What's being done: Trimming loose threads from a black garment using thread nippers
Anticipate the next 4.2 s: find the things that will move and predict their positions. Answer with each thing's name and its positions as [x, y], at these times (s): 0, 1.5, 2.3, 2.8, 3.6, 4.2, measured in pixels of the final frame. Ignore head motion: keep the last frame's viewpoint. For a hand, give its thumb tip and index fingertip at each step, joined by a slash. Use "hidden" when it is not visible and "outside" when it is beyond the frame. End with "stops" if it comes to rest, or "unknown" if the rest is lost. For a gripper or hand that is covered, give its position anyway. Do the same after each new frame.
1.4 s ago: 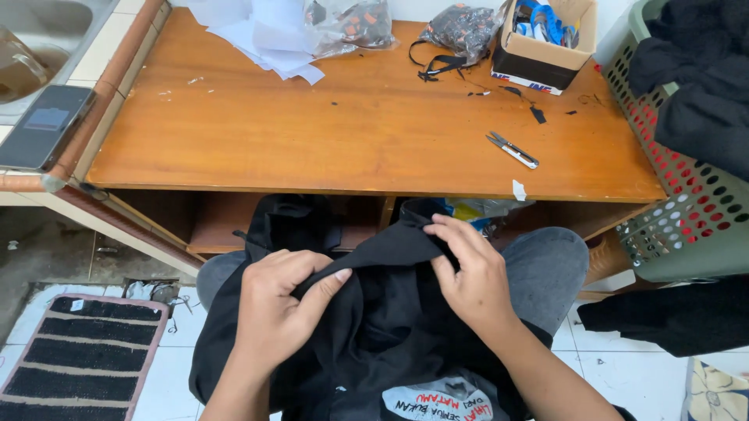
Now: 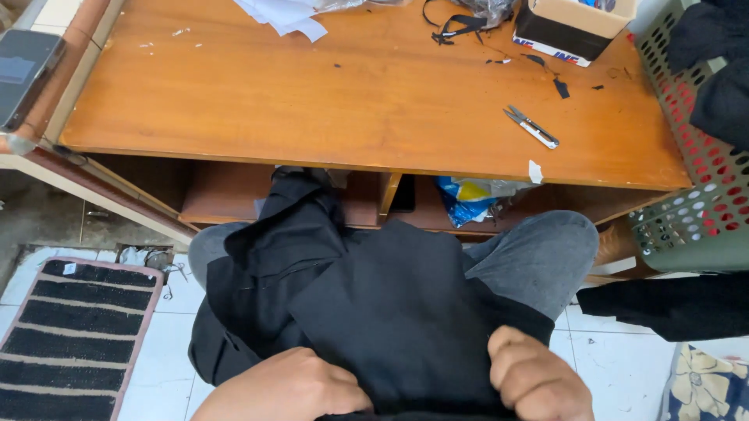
black garment: [369, 313] [316, 300] [286, 344] [185, 329] [282, 332] [330, 288]
left hand: outside [274, 252]/[266, 277] [347, 288]/[344, 245] outside [108, 226]/[119, 229] [233, 229]/[276, 211]
right hand: outside [378, 313]/[387, 254] outside [426, 346]/[410, 325] [448, 348]/[439, 313] [481, 280]/[460, 266]

